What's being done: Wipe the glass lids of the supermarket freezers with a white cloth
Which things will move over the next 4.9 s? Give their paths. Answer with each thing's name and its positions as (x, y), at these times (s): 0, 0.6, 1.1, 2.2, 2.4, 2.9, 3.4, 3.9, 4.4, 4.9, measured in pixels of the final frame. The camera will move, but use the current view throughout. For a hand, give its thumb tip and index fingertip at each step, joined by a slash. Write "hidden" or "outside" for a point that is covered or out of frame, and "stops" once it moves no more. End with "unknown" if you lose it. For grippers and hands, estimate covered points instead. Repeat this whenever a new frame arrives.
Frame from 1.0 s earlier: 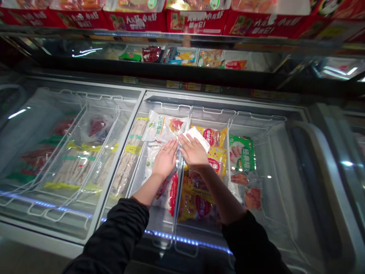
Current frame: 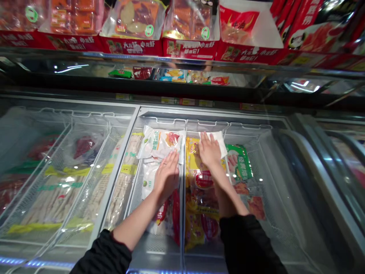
white cloth: (213, 145) (206, 131) (210, 125) (211, 126) (202, 125) (211, 121) (216, 123) (217, 128) (215, 135) (215, 145)
left hand: (174, 166)/(178, 153) (176, 138)/(178, 129) (176, 138)/(178, 129) (175, 138)/(178, 129) (175, 138)/(179, 129) (189, 137)/(192, 126) (195, 134)/(195, 124) (194, 134)/(196, 124) (190, 134)/(195, 125) (185, 157)/(189, 144)
right hand: (199, 143)/(201, 134) (193, 128)/(195, 121) (198, 122)/(200, 116) (199, 125)/(198, 119) (191, 127)/(188, 121) (200, 124)/(197, 117) (205, 125)/(201, 118) (205, 131)/(201, 123) (203, 137)/(199, 129) (201, 148)/(198, 137)

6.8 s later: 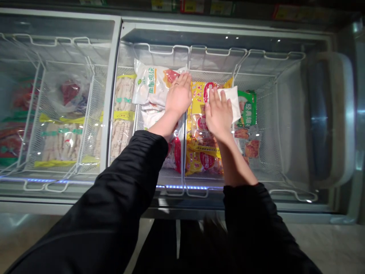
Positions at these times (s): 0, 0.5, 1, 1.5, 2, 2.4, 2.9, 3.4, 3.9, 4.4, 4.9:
white cloth: (226, 104) (229, 120) (229, 136) (222, 148) (210, 147) (223, 143) (235, 159) (225, 173) (220, 183) (215, 186) (203, 211)
left hand: (190, 90)/(192, 75) (188, 95)/(193, 80) (182, 149)/(185, 131) (182, 153)/(186, 134) (181, 153)/(184, 134) (182, 152)/(184, 133) (181, 152)/(184, 134) (182, 152)/(186, 133) (179, 166)/(188, 149) (176, 200)/(183, 186) (177, 200)/(183, 185)
right hand: (207, 103)/(210, 88) (212, 119)/(211, 104) (212, 141)/(207, 126) (203, 157)/(197, 142) (196, 160)/(187, 145) (202, 146)/(200, 128) (218, 161)/(215, 144) (210, 177)/(204, 161) (206, 190)/(199, 175) (207, 195)/(193, 179) (210, 217)/(198, 201)

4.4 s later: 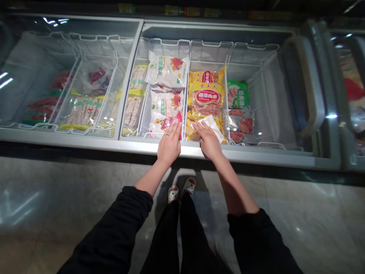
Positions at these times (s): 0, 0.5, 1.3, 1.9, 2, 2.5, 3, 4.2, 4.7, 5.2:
white cloth: (209, 129) (198, 144) (227, 152) (220, 151) (217, 148) (210, 143) (211, 131) (209, 127) (211, 124) (207, 129)
left hand: (176, 141)/(183, 125) (177, 141)/(183, 125) (178, 141)/(183, 125) (181, 141)/(188, 126) (186, 139)/(192, 124) (194, 132)/(194, 118) (194, 132)/(195, 117) (194, 134)/(194, 122) stops
right hand: (203, 139)/(191, 124) (205, 148)/(194, 137) (209, 158)/(212, 146) (226, 156)/(229, 139) (221, 152)/(220, 136) (209, 151)/(207, 139) (207, 137)/(205, 124) (219, 129)/(212, 128) (219, 129)/(211, 127) (209, 134)/(207, 128)

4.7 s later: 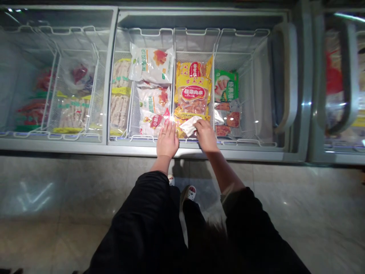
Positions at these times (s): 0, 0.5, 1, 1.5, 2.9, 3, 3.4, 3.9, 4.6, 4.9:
white cloth: (190, 126) (187, 130) (183, 131) (185, 121) (195, 114) (188, 116) (202, 112) (206, 116) (199, 98) (189, 109)
left hand: (174, 136)/(175, 124) (175, 136)/(175, 124) (174, 137)/(175, 124) (175, 136)/(175, 125) (174, 134)/(175, 124) (174, 134)/(175, 124) (175, 135)/(174, 125) (176, 103)/(178, 90) (177, 97)/(177, 84) (176, 97)/(178, 85)
right hand: (198, 130)/(192, 128) (189, 136)/(188, 129) (189, 134)/(181, 131) (191, 126)/(183, 118) (200, 123)/(194, 111) (194, 124)/(186, 113) (207, 122)/(201, 108) (211, 126)/(203, 112) (203, 108)/(197, 94) (195, 118)/(187, 107)

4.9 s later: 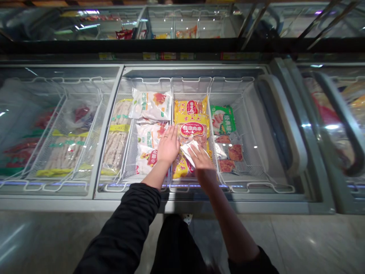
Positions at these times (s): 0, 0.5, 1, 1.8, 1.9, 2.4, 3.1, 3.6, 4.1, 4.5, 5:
white cloth: (191, 151) (186, 139) (186, 133) (193, 139) (203, 136) (190, 130) (197, 126) (190, 119) (188, 110) (205, 103) (205, 111)
left hand: (177, 139)/(178, 126) (176, 139)/(178, 127) (176, 139)/(177, 127) (176, 139)/(177, 127) (176, 139)/(177, 127) (176, 139)/(177, 127) (176, 114)/(178, 103) (176, 112)/(178, 103) (176, 113)/(178, 104) (176, 113)/(179, 102) (175, 113)/(177, 100)
right hand: (199, 161)/(188, 149) (191, 147)/(182, 137) (190, 141)/(182, 131) (202, 146)/(189, 138) (211, 145)/(200, 134) (199, 141)/(187, 129) (205, 136)/(194, 124) (193, 127)/(184, 118) (186, 117)/(178, 108) (203, 108)/(197, 99) (203, 116)/(196, 107)

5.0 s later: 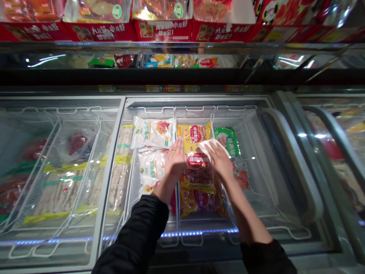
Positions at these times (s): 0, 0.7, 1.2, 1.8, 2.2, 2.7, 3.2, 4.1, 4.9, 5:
white cloth: (213, 149) (215, 137) (209, 142) (208, 139) (196, 127) (204, 122) (208, 124) (193, 120) (201, 121) (205, 116)
left hand: (183, 152)/(184, 139) (182, 152)/(183, 140) (182, 131)/(183, 121) stops
right hand: (212, 155)/(204, 145) (211, 142)/(206, 133) (205, 148)/(200, 140) (204, 146)/(198, 137) (192, 135)/(186, 126) (198, 126)/(194, 118) (203, 128)/(199, 120) (191, 126)/(183, 118) (198, 127)/(192, 120) (201, 121)/(196, 115)

